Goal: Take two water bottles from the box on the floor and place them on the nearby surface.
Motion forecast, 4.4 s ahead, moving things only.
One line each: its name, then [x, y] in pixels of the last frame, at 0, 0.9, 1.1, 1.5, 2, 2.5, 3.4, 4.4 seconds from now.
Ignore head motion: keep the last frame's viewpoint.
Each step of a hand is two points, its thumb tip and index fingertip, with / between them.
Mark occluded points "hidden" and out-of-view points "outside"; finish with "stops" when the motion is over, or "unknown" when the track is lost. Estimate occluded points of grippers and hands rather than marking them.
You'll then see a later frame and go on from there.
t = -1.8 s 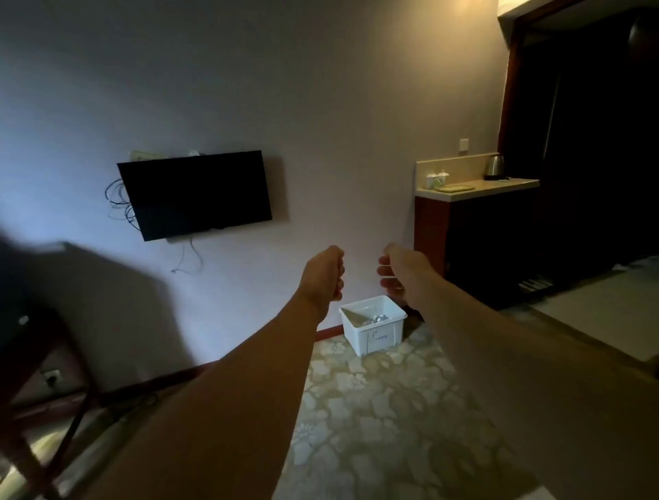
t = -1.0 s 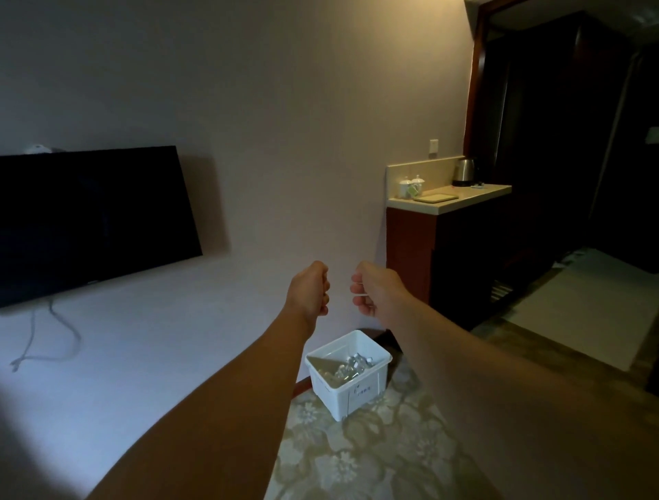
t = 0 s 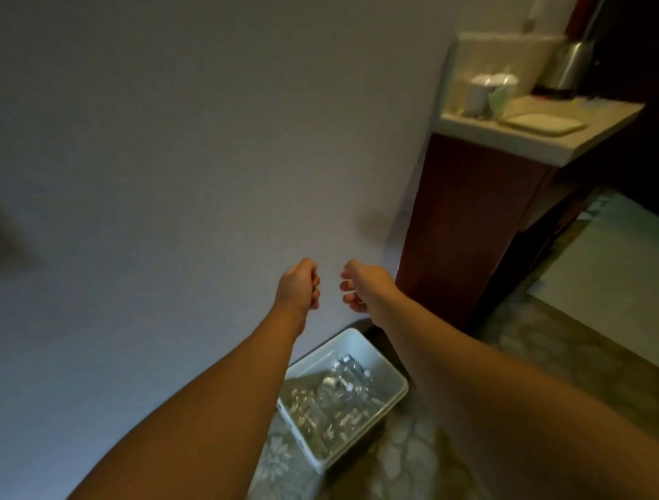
clear water bottle with white cap: hidden hidden hidden [313, 413] [314, 400] [329, 366] [499, 119] [566, 60]
clear water bottle with white cap: hidden hidden [326, 392] [327, 394] [328, 395] [346, 361] [527, 133] [587, 65]
left hand: [312, 271]/[312, 277] [316, 376]/[317, 379] [310, 384]/[310, 390] [311, 396]/[297, 398] [318, 392]/[310, 392] [334, 356]/[331, 353] [522, 94]/[506, 100] [587, 40]/[567, 40]
right hand: [347, 269]/[339, 279] [330, 381]/[328, 383] [329, 386]/[330, 381] unknown

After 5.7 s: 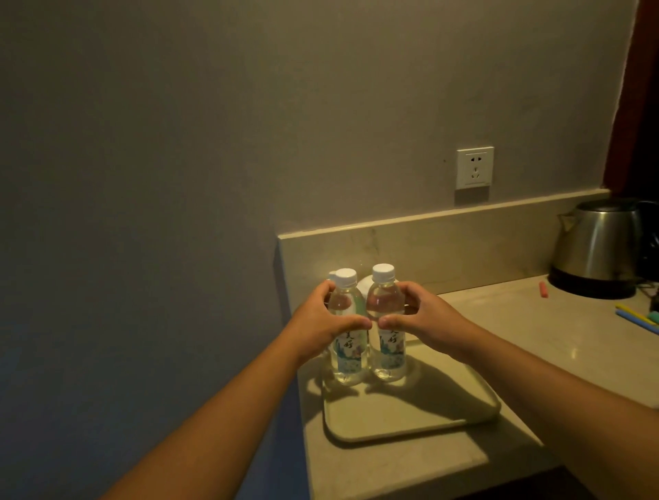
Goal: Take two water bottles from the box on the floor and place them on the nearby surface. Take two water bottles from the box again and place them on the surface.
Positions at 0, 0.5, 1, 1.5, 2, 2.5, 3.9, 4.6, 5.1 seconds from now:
left hand: [372, 324]/[352, 292] [367, 371]/[328, 308] [368, 425]/[329, 366] [222, 373]/[232, 377] outside outside outside outside outside
right hand: [378, 323]/[381, 293] [396, 353]/[404, 309] [415, 381]/[409, 353] [252, 375]/[242, 391] outside outside outside outside outside

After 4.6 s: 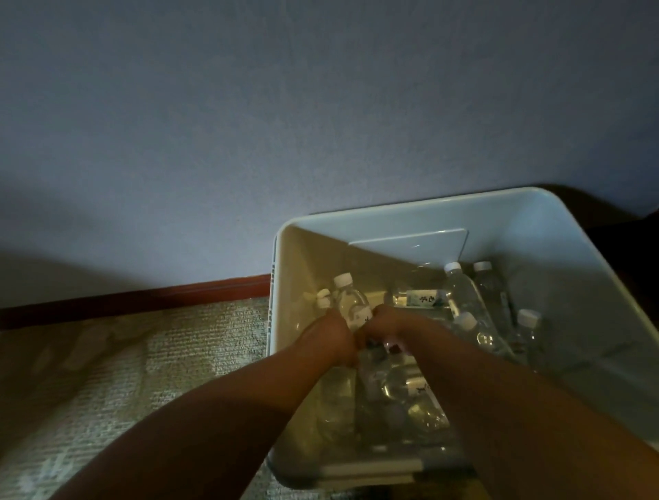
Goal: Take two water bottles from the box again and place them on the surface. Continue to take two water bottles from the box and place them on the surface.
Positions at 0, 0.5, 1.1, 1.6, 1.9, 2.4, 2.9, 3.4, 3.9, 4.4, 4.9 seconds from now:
clear water bottle with white cap: [352, 309] [355, 167] hidden hidden hidden hidden hidden hidden hidden hidden hidden
clear water bottle with white cap: [375, 350] [424, 185] hidden hidden hidden hidden hidden hidden hidden hidden hidden
left hand: [361, 364]/[350, 326] [357, 95]/[374, 105] unknown
right hand: [355, 345]/[357, 338] [400, 196]/[380, 190] unknown

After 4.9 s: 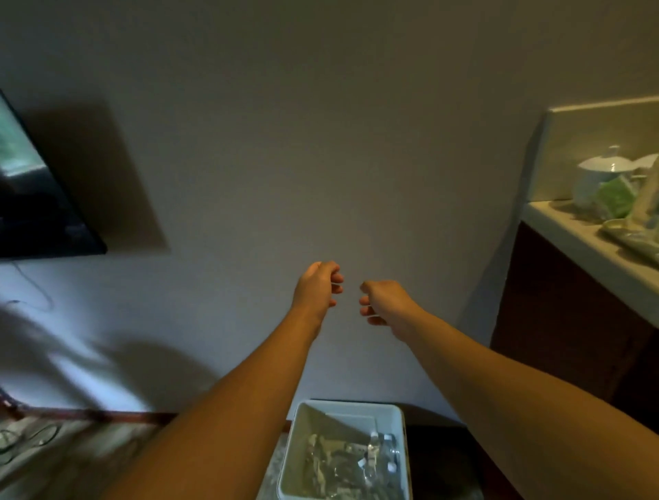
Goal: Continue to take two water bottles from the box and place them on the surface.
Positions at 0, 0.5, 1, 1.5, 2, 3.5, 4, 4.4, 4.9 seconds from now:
clear water bottle with white cap: hidden hidden hidden outside outside [406, 259] outside outside outside
clear water bottle with white cap: hidden [363, 472] [363, 472] [373, 490] [370, 481] [443, 270] outside outside outside
left hand: [332, 268]/[340, 273] [324, 307]/[329, 309] [337, 404]/[340, 405] [355, 468]/[353, 472] outside [426, 232]/[427, 231] outside outside outside
right hand: [363, 287]/[361, 297] [348, 308]/[344, 313] [357, 418]/[354, 422] [364, 476]/[373, 477] [363, 483]/[367, 473] [442, 248]/[446, 246] outside outside outside

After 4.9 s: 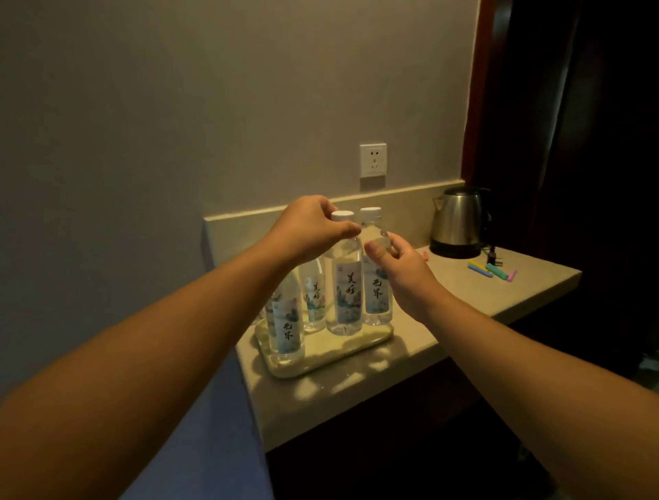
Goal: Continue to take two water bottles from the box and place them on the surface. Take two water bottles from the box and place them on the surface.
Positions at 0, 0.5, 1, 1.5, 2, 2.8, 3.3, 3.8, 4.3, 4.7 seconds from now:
clear water bottle with white cap: [345, 275] [328, 299] [324, 299] stops
clear water bottle with white cap: [375, 268] [363, 290] [357, 289] [356, 290] [352, 286] stops
left hand: [362, 228]/[346, 223] [338, 256]/[320, 260] [333, 252]/[312, 240] [332, 257]/[308, 240] [268, 186]/[267, 207] outside outside outside outside outside
right hand: [364, 244]/[365, 235] [351, 278]/[353, 262] [347, 276]/[345, 257] [350, 267]/[352, 249] [314, 188]/[309, 193] outside outside outside outside outside

